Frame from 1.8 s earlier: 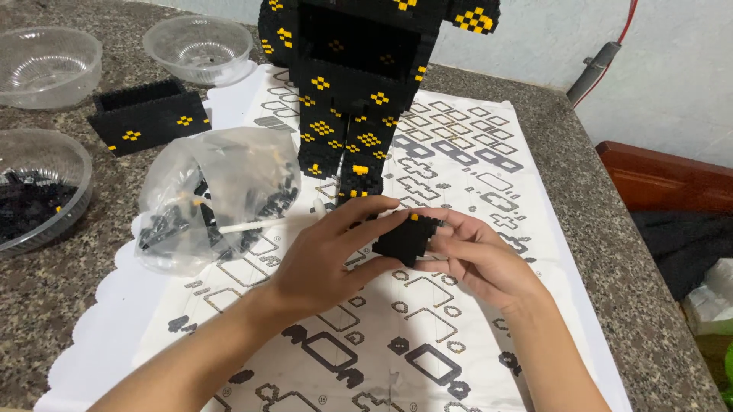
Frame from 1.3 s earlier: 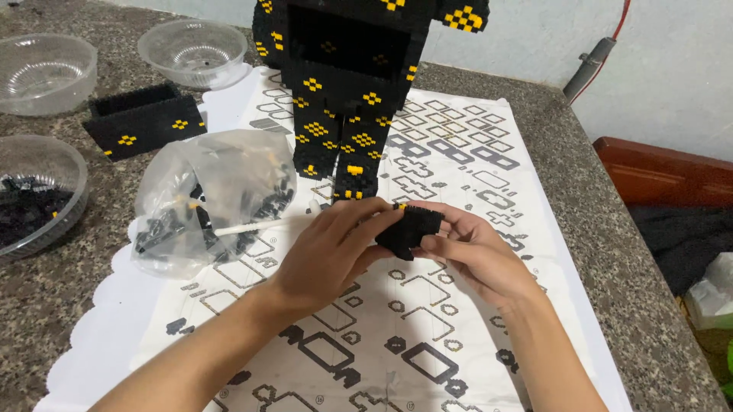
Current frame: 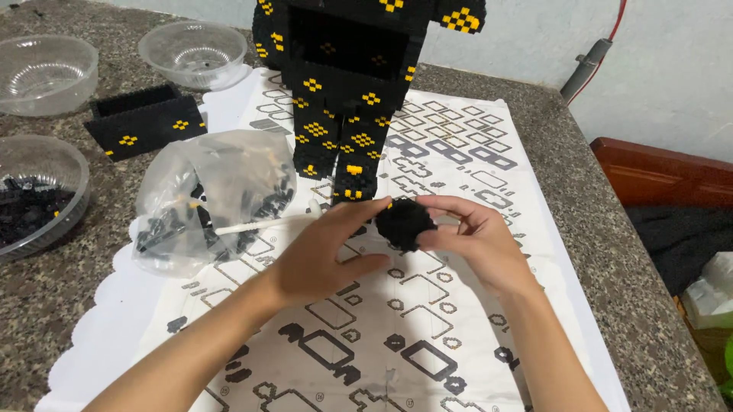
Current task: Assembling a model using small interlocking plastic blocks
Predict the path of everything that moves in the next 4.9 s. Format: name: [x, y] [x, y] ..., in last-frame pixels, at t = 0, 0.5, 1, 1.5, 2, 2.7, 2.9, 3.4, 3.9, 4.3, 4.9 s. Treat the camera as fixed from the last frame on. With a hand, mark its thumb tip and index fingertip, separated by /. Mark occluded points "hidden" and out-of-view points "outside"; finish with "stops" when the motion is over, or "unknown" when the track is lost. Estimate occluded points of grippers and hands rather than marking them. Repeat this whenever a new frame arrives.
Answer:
black block assembly with a small yellow spot: [404, 224] [381, 213] [397, 219] [399, 218] [414, 211] stops
black block assembly with several yellow studs: [355, 183] [355, 183] [355, 183] [352, 194] [352, 194] [357, 197] [361, 200] [375, 206] [375, 205] [369, 206] [369, 206]
left hand: [388, 259]/[391, 197] [367, 233]/[372, 173] [364, 197]/[359, 166] [350, 218]/[332, 168] [348, 218]/[332, 170] [346, 215]/[339, 170] [349, 220]/[344, 173] [364, 228]/[356, 178] [364, 224]/[357, 178] [359, 233]/[355, 182] [361, 233]/[349, 189]
right hand: [420, 243]/[421, 201] [434, 213]/[432, 180] [419, 237]/[411, 184] [421, 234]/[430, 189] [429, 238]/[433, 211] [417, 238]/[433, 198] [421, 239]/[435, 201] [417, 241]/[428, 202] [417, 243]/[427, 205] stops

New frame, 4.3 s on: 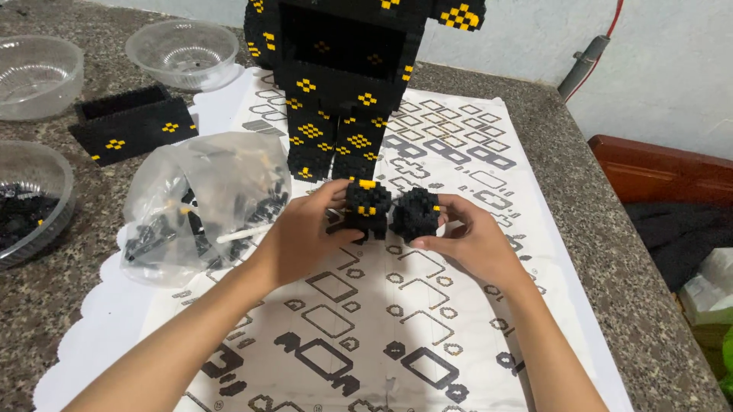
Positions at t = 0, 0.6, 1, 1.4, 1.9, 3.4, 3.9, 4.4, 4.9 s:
clear plastic bag of blocks: [206, 208] [206, 208] [206, 208] [206, 208] [206, 208] [206, 208] [206, 208] [208, 192] [216, 185]
left hand: [356, 237]/[351, 184] [358, 238]/[345, 192] [357, 238]/[345, 194] [360, 237]/[351, 192] [361, 238]/[355, 189] [355, 234]/[348, 181] [169, 175]/[167, 209] [202, 199]/[213, 189] [252, 197]/[269, 179]
right hand: [415, 248]/[427, 208] [416, 245]/[426, 211] [413, 246]/[422, 212] [415, 245]/[423, 212] [415, 247]/[423, 213] [418, 250]/[424, 217] [416, 244]/[419, 220] [414, 241]/[421, 226] [415, 244]/[427, 214]

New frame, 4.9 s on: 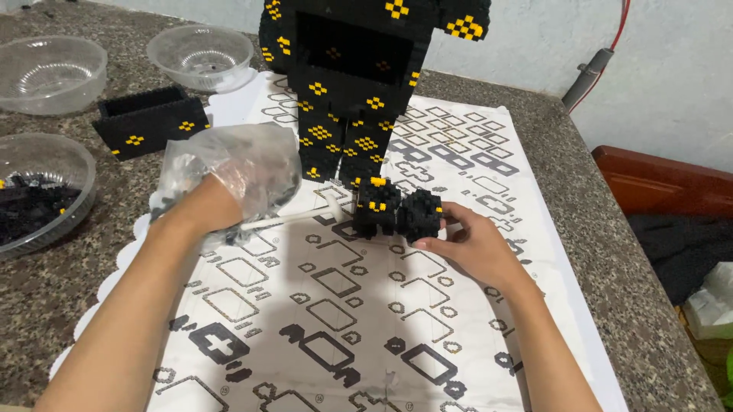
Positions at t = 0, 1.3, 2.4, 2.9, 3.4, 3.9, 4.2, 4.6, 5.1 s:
tiny yellow block: hidden hidden hidden hidden [371, 249] [421, 271] [425, 259] [408, 263] [408, 258]
left hand: [263, 196]/[279, 179] [263, 201]/[276, 190] [32, 207]/[54, 193] [28, 214]/[54, 200] [368, 252]/[389, 241] [426, 274]/[428, 264] [344, 204]/[368, 206] [201, 190]/[216, 197] [187, 187]/[191, 176]
right hand: [418, 247]/[430, 217] [416, 249]/[429, 218] [416, 247]/[427, 230] [415, 246]/[432, 237] [446, 233]/[456, 193] [425, 271]/[422, 266] [426, 262]/[431, 260] [416, 266]/[403, 258] [416, 266]/[407, 254]

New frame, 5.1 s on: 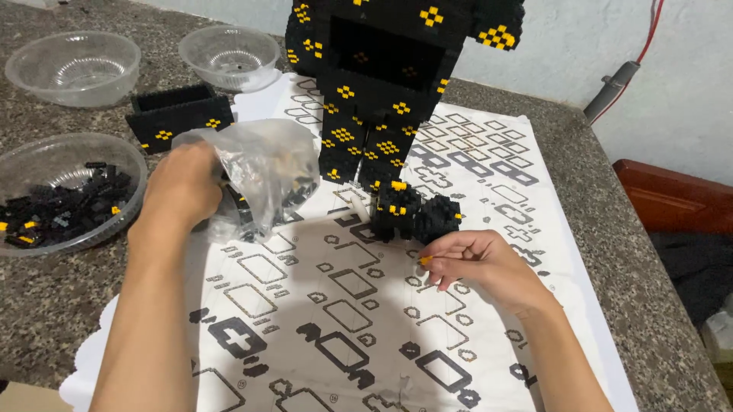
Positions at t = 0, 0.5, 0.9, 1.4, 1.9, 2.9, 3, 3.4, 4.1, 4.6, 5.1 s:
tiny yellow block: [425, 261] [425, 261] [423, 263] [426, 260] [425, 259] [425, 256] [426, 256] [426, 256] [426, 256] [428, 255] [441, 244]
left hand: [211, 180]/[215, 170] [112, 179]/[144, 168] [80, 219]/[122, 209] [163, 197]/[190, 177] [289, 181]/[298, 171] [276, 218]/[284, 211] [276, 219]/[284, 212] [271, 229]/[280, 222] [269, 239]/[278, 232] [266, 201]/[280, 193] [272, 201]/[287, 195]
right hand: [433, 269]/[423, 256] [430, 266]/[418, 258] [429, 268]/[418, 261] [432, 263]/[422, 257] [431, 263]/[423, 254] [431, 260]/[421, 253] [431, 262]/[422, 254] [431, 260]/[423, 254] [432, 261]/[424, 255] [434, 258]/[425, 252] [447, 245]/[435, 238]

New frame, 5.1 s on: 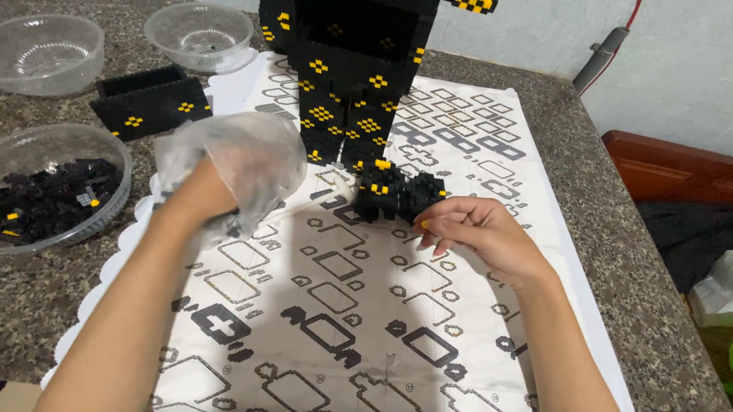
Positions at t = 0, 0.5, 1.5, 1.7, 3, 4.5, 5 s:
tiny yellow block: [425, 224] [410, 232] [379, 237] [380, 238] [380, 234] hidden [387, 260]
left hand: [248, 187]/[265, 180] [250, 175]/[264, 158] [372, 228]/[376, 207] [376, 235]/[376, 218] [377, 232]/[377, 217] [368, 240]/[368, 232] [334, 211]/[324, 186]
right hand: [431, 225]/[419, 218] [411, 241]/[402, 224] [388, 240]/[377, 226] [386, 240]/[377, 226] [392, 238]/[387, 219] [371, 262]/[372, 239] [384, 267]/[389, 242]

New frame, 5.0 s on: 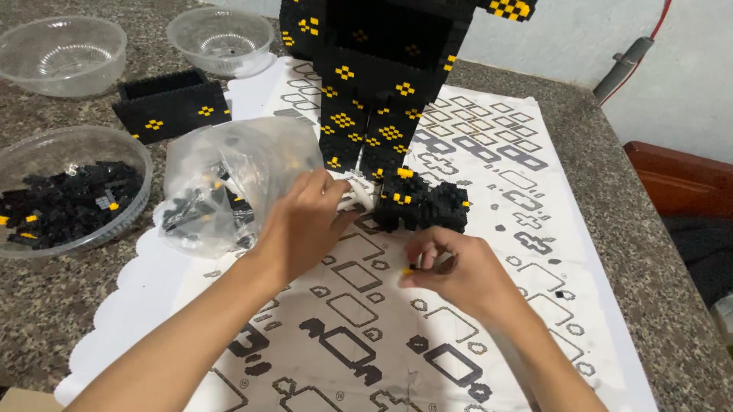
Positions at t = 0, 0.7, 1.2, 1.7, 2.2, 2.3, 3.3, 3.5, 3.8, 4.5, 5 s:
small white plastic hammer: [349, 199] [393, 255] [388, 252] [394, 256] [400, 254] [394, 262] [394, 262] [391, 268] [364, 237] [347, 250] [347, 250]
tiny yellow block: [408, 271] [394, 272] [398, 272] [397, 273] [398, 272] [396, 273] [398, 273] [396, 274] [400, 273] [438, 235] [466, 206]
left hand: [353, 219]/[343, 193] [382, 255]/[392, 256] [379, 253]/[388, 261] [386, 254]/[395, 259] [387, 251]/[400, 256] [383, 259]/[393, 262] [390, 263]/[399, 257] [387, 267]/[398, 263] [360, 239]/[369, 237] [236, 228]/[244, 235] [239, 196]/[246, 188]
right hand: [404, 279]/[409, 253] [400, 272]/[397, 235] [401, 274]/[398, 235] [401, 275]/[396, 233] [404, 273]/[397, 233] [407, 274]/[397, 234] [410, 275]/[400, 236] [405, 279]/[399, 237] [405, 279]/[399, 241] [423, 265]/[410, 234] [468, 218]/[467, 190]

